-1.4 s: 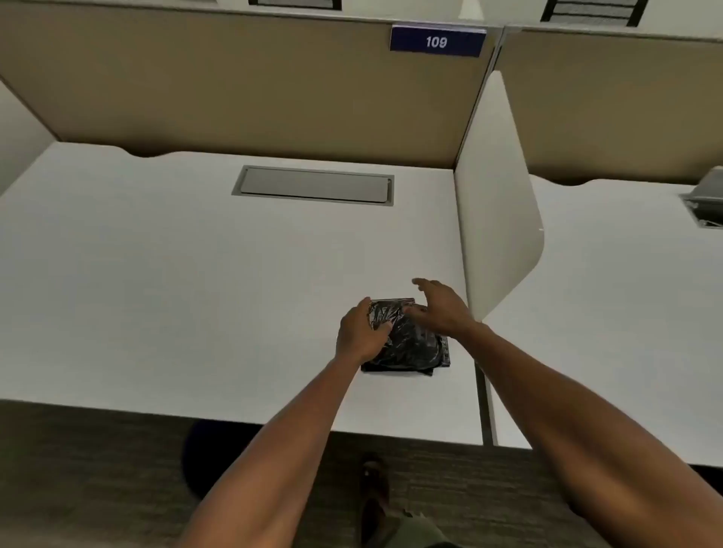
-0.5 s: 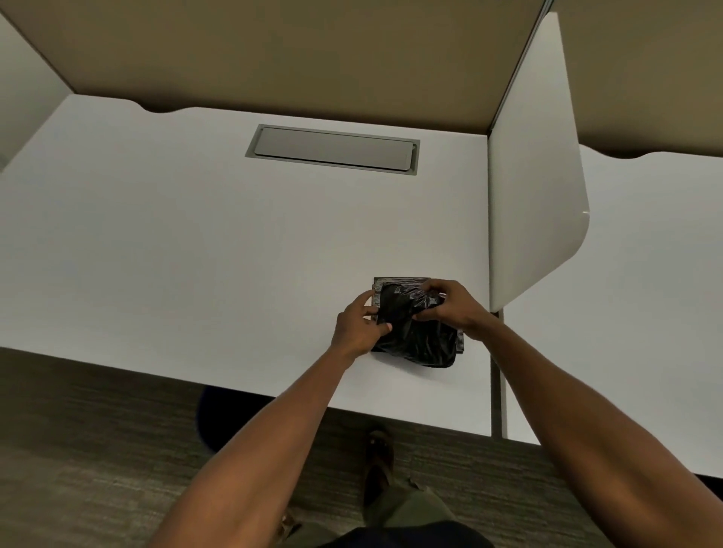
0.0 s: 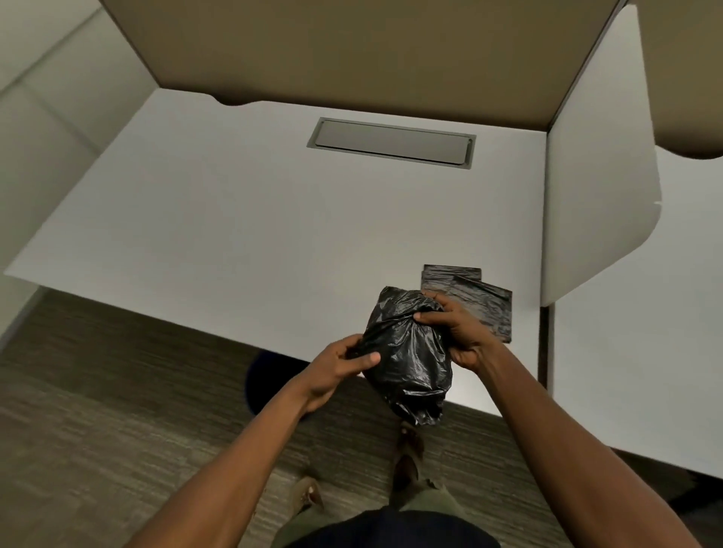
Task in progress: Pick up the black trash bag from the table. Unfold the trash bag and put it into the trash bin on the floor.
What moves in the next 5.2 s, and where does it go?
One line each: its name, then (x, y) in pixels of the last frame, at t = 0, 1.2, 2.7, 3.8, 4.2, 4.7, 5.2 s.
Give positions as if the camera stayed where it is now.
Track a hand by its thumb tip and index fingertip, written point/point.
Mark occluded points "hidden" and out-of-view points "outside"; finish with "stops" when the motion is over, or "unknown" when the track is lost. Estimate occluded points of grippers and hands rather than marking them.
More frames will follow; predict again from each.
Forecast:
black trash bag: (409, 355) (151, 500) (206, 468) (141, 505) (151, 467) (165, 463) (175, 452)
left hand: (381, 356)/(382, 341) (121, 500)/(141, 468) (128, 493)/(114, 460) (148, 494)/(122, 445) (91, 485)/(85, 461) (165, 480)/(173, 454) (171, 446)/(172, 441)
right hand: (412, 323)/(406, 302) (211, 417)/(232, 411) (261, 444)/(264, 442) (182, 466)/(178, 464) (232, 420)/(217, 422) (204, 427)/(195, 426) (164, 437)/(215, 400)

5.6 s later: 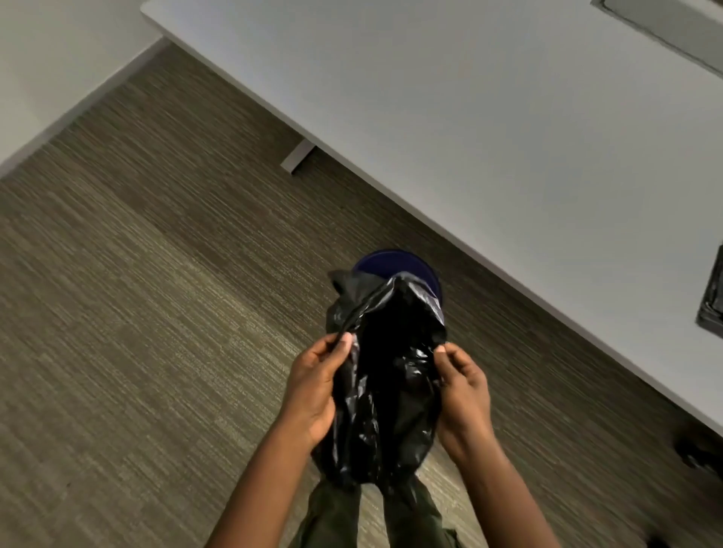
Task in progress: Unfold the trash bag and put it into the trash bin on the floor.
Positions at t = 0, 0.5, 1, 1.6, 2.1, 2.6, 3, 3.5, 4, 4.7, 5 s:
black trash bag: (384, 379) (391, 370) (404, 318) (399, 371) (398, 321) (396, 316) (390, 320) (386, 291) stops
left hand: (354, 340)/(358, 334) (329, 272)/(333, 276) (350, 328)/(354, 323) (361, 315)/(360, 315) (350, 256)/(354, 264) (357, 295)/(359, 291) (354, 284)/(360, 279) (355, 263)/(356, 265) (351, 253)/(352, 258) (340, 264)/(329, 261) (376, 327)/(366, 317)
right hand: (432, 353)/(422, 349) (495, 291)/(481, 282) (441, 338)/(431, 324) (468, 331)/(459, 324) (464, 288)/(461, 284) (455, 299)/(451, 302) (449, 280)/(446, 284) (434, 257)/(435, 262) (431, 252)/(432, 258) (438, 262)/(443, 260) (427, 316)/(427, 301)

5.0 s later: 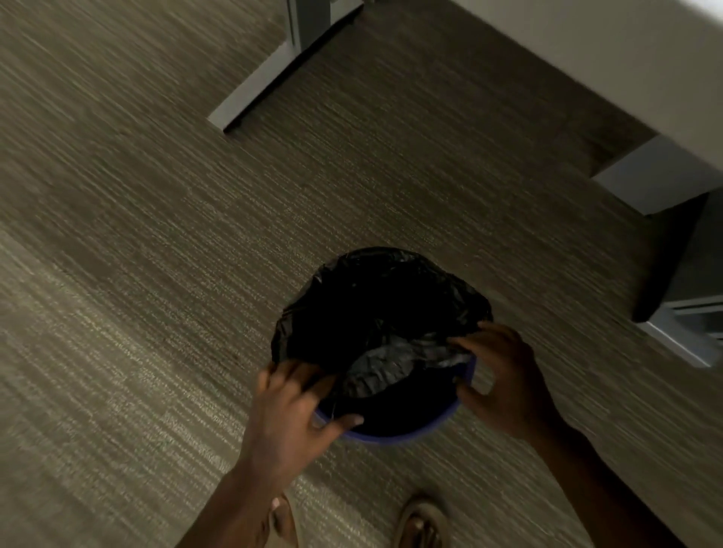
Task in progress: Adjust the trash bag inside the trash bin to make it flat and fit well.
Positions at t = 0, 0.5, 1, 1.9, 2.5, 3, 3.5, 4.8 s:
black trash bag: (382, 322) (381, 348) (380, 341) (386, 336) (384, 338) (374, 340) (384, 339) (300, 256)
round blue trash bin: (389, 395) (389, 395) (389, 395) (389, 395) (389, 395) (389, 395) (362, 362) (250, 262)
left hand: (352, 409)/(333, 383) (315, 456)/(317, 438) (301, 451)/(314, 427) (318, 344)/(276, 319) (380, 421)/(374, 383) (380, 439)/(361, 431) (294, 346)/(289, 326) (207, 292)/(211, 283)
right hand: (456, 380)/(453, 347) (466, 442)/(456, 418) (464, 447)/(449, 407) (321, 361)/(323, 349) (388, 404)/(403, 377) (390, 288)/(375, 267) (479, 359)/(478, 348) (383, 280)/(373, 262)

